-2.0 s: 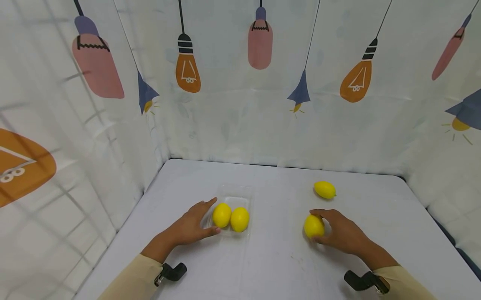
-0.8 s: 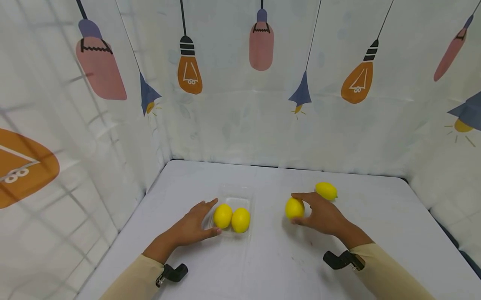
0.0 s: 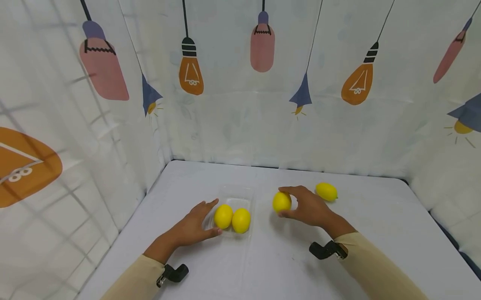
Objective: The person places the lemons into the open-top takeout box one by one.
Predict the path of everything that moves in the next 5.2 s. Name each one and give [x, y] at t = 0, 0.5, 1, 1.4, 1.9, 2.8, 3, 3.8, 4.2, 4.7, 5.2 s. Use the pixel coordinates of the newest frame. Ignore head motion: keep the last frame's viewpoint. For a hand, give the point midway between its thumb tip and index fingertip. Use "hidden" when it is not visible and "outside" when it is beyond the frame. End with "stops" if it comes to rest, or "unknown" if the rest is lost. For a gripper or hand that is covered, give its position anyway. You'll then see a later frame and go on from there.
yellow lemon: [282, 203] [274, 201] [265, 199] [259, 199] [252, 198] [241, 196] [240, 197] stops
right hand: [272, 204] [264, 202] [255, 201] [248, 200] [242, 199] [230, 198] [229, 198] [226, 199] [228, 199] [230, 199] [244, 196]

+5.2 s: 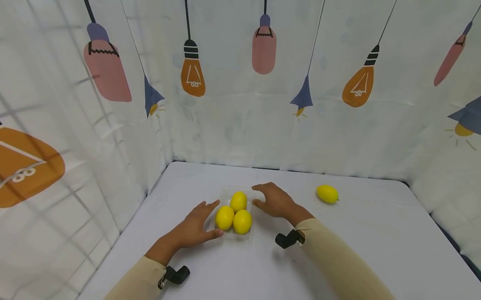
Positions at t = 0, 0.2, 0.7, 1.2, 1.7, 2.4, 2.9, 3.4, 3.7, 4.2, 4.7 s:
right hand: [245, 197] [253, 197] [269, 195] [285, 195] [299, 195] [316, 194] [320, 194] [322, 196] [323, 196] [323, 198] [318, 201]

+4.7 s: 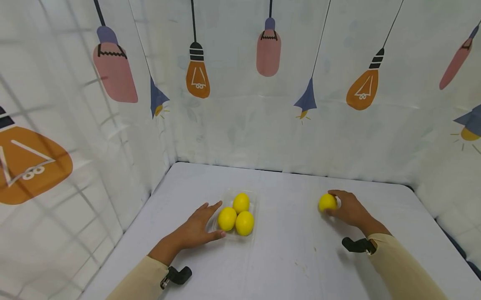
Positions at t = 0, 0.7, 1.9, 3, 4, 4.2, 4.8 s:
yellow lemon: [327, 204] [317, 205] [292, 201] [276, 199] [265, 198] [262, 197] [255, 198]
right hand: [322, 204] [310, 205] [283, 202] [265, 199] [254, 198] [251, 198] [245, 197]

